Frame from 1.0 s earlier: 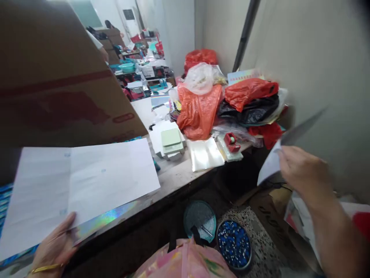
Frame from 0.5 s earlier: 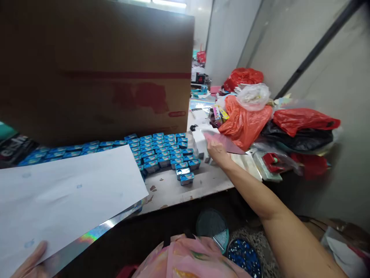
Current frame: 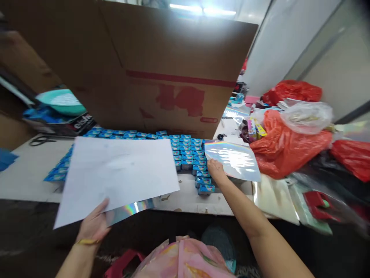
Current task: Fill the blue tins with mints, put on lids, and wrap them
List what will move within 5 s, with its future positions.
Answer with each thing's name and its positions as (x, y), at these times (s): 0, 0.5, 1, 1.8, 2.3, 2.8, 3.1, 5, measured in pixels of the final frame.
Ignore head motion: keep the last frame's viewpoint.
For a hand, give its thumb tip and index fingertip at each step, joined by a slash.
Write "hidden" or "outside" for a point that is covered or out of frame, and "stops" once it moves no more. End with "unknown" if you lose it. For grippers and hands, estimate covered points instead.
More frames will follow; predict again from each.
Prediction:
holographic sticker sheet, partly used: (232, 161) (243, 144) (243, 144) (243, 144) (243, 144) (243, 144) (243, 144) (231, 162)
full holographic sticker sheet: hidden (184, 189) (228, 163) (230, 165) stops
white striped backing sheet: hidden (191, 146) (243, 127) (212, 164) (211, 167) (210, 168) (217, 162) hidden
right hand: (211, 165)/(210, 164) (230, 154)/(222, 150) (269, 150)/(265, 140) (238, 173)/(237, 170) (231, 165)/(232, 161) (231, 172)/(229, 169) (243, 176)/(241, 174) (242, 181)/(239, 180)

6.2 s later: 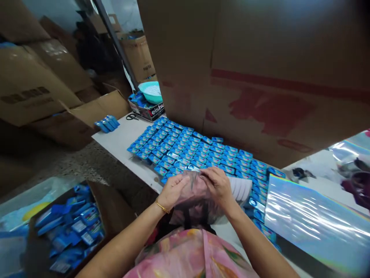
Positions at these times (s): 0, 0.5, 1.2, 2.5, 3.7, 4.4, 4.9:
holographic sticker sheet, partly used: (208, 197) (156, 167) (147, 149) (153, 148) (152, 143) stops
left hand: (190, 179)/(194, 182) (136, 150)/(145, 149) (135, 131)/(141, 133) (141, 131)/(144, 135) (156, 114)/(156, 116) unknown
right hand: (204, 177)/(199, 172) (146, 152)/(141, 144) (140, 132)/(138, 126) (143, 134)/(143, 133) (160, 115)/(161, 117) (162, 116)/(162, 117) (146, 128)/(147, 127)

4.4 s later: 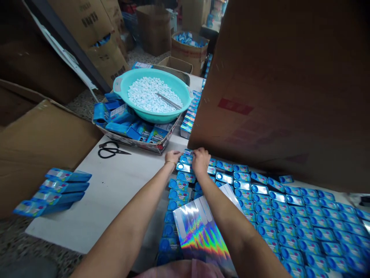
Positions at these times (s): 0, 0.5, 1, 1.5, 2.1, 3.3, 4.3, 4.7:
holographic sticker sheet, partly used: (207, 225) (215, 229) (219, 229) (213, 234) (213, 234) (216, 231) (213, 231) (213, 231)
small holographic seal sticker: hidden hidden hidden (193, 202) (184, 167) (190, 160) stops
small holographic seal sticker: hidden hidden hidden hidden hidden hidden (193, 188) (183, 169)
right hand: (195, 153)/(193, 153) (189, 205)/(185, 197) (191, 215)/(185, 210) (202, 203)/(202, 206) (191, 166)/(191, 169) (196, 199)/(189, 194) (199, 184)/(198, 187) (192, 169)/(190, 170)

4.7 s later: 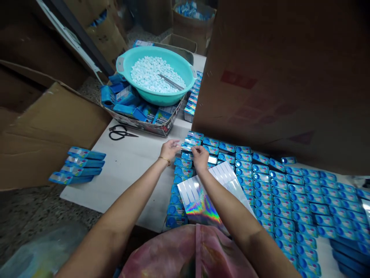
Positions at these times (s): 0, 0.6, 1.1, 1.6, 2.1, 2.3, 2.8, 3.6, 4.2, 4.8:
small holographic seal sticker: hidden hidden hidden hidden hidden hidden (191, 169) (178, 163) (182, 165) hidden
left hand: (183, 148)/(180, 141) (181, 146)/(180, 142) (186, 169)/(186, 166) (195, 180)/(194, 181) (194, 180)/(190, 175) (193, 180)/(189, 176) (184, 171)/(187, 167) (172, 161)/(172, 161) (162, 175)/(162, 173) (184, 206)/(175, 191)
right hand: (194, 147)/(192, 149) (192, 148)/(192, 146) (208, 163)/(202, 158) (200, 186)/(193, 180) (198, 186)/(192, 179) (200, 187)/(194, 182) (205, 170)/(204, 173) (184, 162)/(186, 165) (197, 169)/(190, 163) (236, 185)/(237, 168)

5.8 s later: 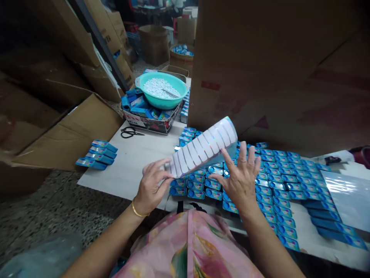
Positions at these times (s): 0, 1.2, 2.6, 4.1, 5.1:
holographic sticker sheet, partly used: (202, 149) (216, 175) (217, 171) stops
small holographic seal sticker: hidden hidden (184, 160) (179, 153) (182, 155)
left hand: (172, 179)/(175, 177) (200, 165)/(200, 166) (176, 157)/(180, 158) (171, 152)/(176, 147) (191, 170)/(186, 161)
right hand: (213, 175)/(223, 152) (221, 157)/(219, 155) (190, 157)/(190, 160) (185, 153)/(182, 149) (194, 169)/(190, 162)

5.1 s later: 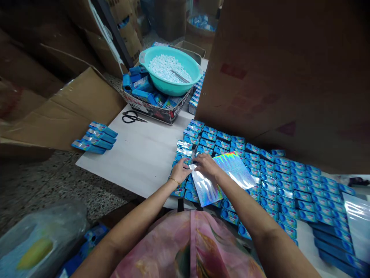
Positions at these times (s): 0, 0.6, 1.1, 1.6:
small holographic seal sticker: hidden hidden (197, 163) (178, 162)
left hand: (192, 170)/(188, 158) (196, 164)/(197, 167) (192, 161)/(193, 158) (174, 158)/(174, 159)
right hand: (196, 170)/(192, 161) (201, 168)/(196, 164) (204, 164)/(203, 167) (183, 162)/(184, 164)

